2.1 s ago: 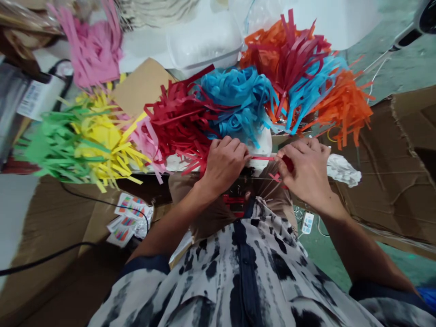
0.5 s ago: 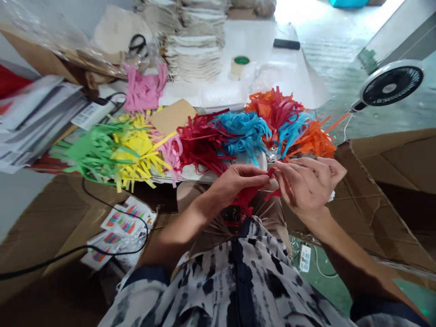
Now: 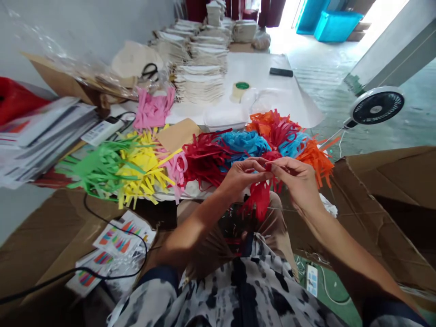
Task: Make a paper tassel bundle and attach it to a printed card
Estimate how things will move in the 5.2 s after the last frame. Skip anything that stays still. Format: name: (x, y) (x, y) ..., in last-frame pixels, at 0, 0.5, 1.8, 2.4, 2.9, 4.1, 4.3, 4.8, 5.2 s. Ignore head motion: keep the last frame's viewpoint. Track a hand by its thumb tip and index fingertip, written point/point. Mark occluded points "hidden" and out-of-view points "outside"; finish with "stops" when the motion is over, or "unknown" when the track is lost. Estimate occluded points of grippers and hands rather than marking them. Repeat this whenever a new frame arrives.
red paper tassel: (260, 193) (249, 184) (219, 174) (245, 210) (246, 199) (248, 201) (249, 201) (250, 203) (250, 205)
left hand: (276, 176)/(265, 176) (260, 168)/(252, 170) (228, 150)/(228, 151) (262, 185)/(258, 182) (270, 197)/(267, 195) (271, 202)/(269, 201) (272, 202)/(270, 202) (268, 202)/(267, 202) (272, 203)/(270, 204)
right hand: (269, 165)/(269, 167) (257, 157)/(258, 165) (225, 122)/(226, 121) (267, 182)/(267, 169) (271, 195)/(270, 186) (272, 202)/(271, 197) (275, 200)/(273, 195) (273, 202)/(273, 196) (275, 203)/(274, 200)

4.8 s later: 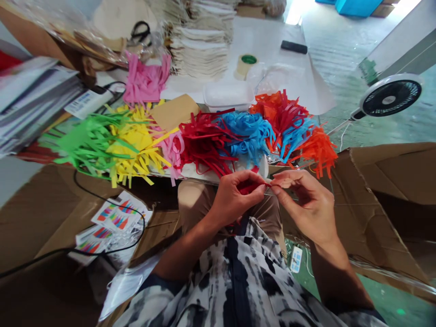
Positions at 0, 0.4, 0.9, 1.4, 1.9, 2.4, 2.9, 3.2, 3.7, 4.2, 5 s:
red paper tassel: (249, 188) (250, 190) (251, 191) (257, 190) (257, 189) (257, 190) (288, 115) (276, 102) (272, 105) hidden hidden
brown kraft paper piece: (174, 112) (174, 112) (174, 112) (174, 112) (174, 112) (174, 112) (174, 112) (174, 112) (174, 112) (167, 116) (176, 99)
left hand: (268, 188)/(267, 188) (272, 189)/(270, 190) (276, 189)/(270, 182) (277, 191)/(267, 183) (278, 188)/(267, 182) (274, 190)/(267, 203) (254, 182)/(254, 186) (217, 161)/(218, 166) (156, 144)/(156, 136) (141, 127)/(138, 110) (175, 112)/(180, 110)
right hand: (273, 189)/(274, 182) (275, 190)/(275, 186) (278, 187)/(278, 181) (278, 188)/(280, 175) (280, 185)/(280, 180) (281, 183)/(279, 183) (331, 91)/(323, 92) (282, 122)/(276, 117) (274, 131)/(267, 129) (226, 125)/(228, 124) (176, 147)/(174, 145)

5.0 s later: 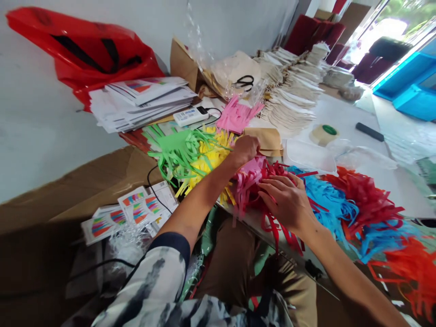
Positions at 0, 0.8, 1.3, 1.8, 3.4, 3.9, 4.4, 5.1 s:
pink fringed tissue sheet (tassel): (251, 173) (251, 173) (252, 169) (254, 171) (247, 176) (269, 183) (380, 304) outside
left hand: (256, 150)/(259, 149) (227, 151)/(234, 149) (248, 170)/(246, 163) (250, 177)/(252, 179) (228, 181)/(231, 174) (230, 184)/(236, 184) (341, 255)/(376, 256) outside
right hand: (260, 190)/(256, 186) (250, 187)/(249, 193) (252, 192)/(247, 192) (290, 326)/outside (262, 171)/(259, 172) (301, 157)/(300, 158) unknown

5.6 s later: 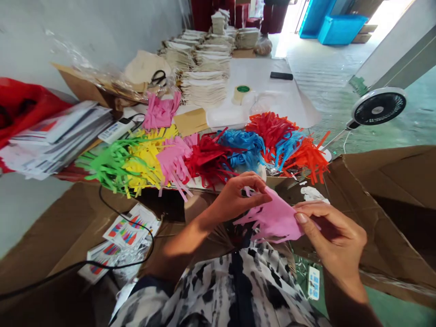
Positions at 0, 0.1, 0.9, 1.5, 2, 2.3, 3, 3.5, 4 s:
pink fringed tissue sheet (tassel): (276, 218) (274, 218) (267, 210) (268, 187) (263, 185) (264, 187) (263, 186) (266, 186) (266, 186)
left hand: (273, 199)/(264, 196) (271, 202)/(264, 200) (259, 211)/(258, 201) (260, 203)/(269, 191) (255, 187)/(254, 188) (255, 183)/(252, 187) (252, 180)/(246, 183) (256, 191)/(264, 190) (257, 202)/(264, 194)
right hand: (296, 217)/(298, 216) (296, 220)/(296, 206) (282, 193)/(290, 201) (272, 182)/(273, 173) (276, 193)/(273, 192) (275, 188)/(276, 194) (273, 182)/(281, 191) (273, 181)/(281, 185) (288, 207)/(280, 193)

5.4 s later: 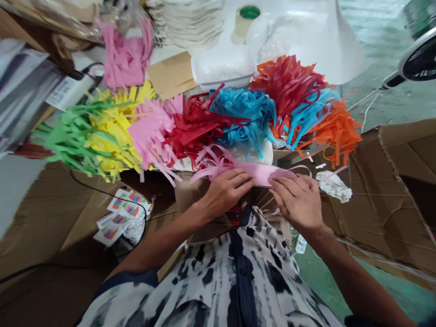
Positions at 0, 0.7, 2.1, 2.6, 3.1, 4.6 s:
left hand: (248, 187)/(255, 182) (245, 168)/(237, 170) (256, 176)/(253, 176) (246, 164)/(241, 165) (253, 170)/(254, 172) (251, 163)/(250, 161)
right hand: (273, 188)/(267, 181) (278, 176)/(281, 182) (272, 178)/(271, 178) (277, 171)/(280, 175) (275, 179)/(266, 177) (272, 170)/(275, 172)

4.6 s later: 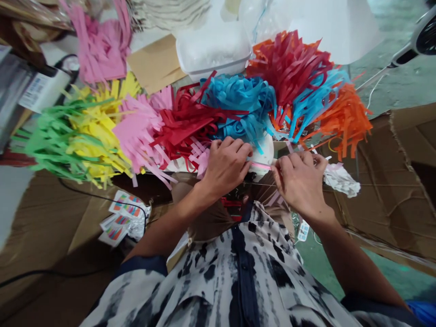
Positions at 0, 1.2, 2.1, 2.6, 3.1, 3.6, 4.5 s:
pink fringed tissue sheet (tassel): (262, 166) (267, 182) (272, 214) (241, 209) (209, 185) (204, 178) (217, 172)
left hand: (251, 160)/(250, 157) (248, 189)/(251, 185) (299, 182)/(284, 178) (272, 182)/(261, 166) (217, 130)/(225, 138) (208, 130)/(216, 142) (226, 140)/(231, 148)
right hand: (273, 167)/(277, 168) (289, 184)/(285, 181) (287, 157)/(280, 158) (270, 162)/(271, 169) (215, 43)/(218, 52) (210, 59)/(212, 60) (233, 127)/(241, 120)

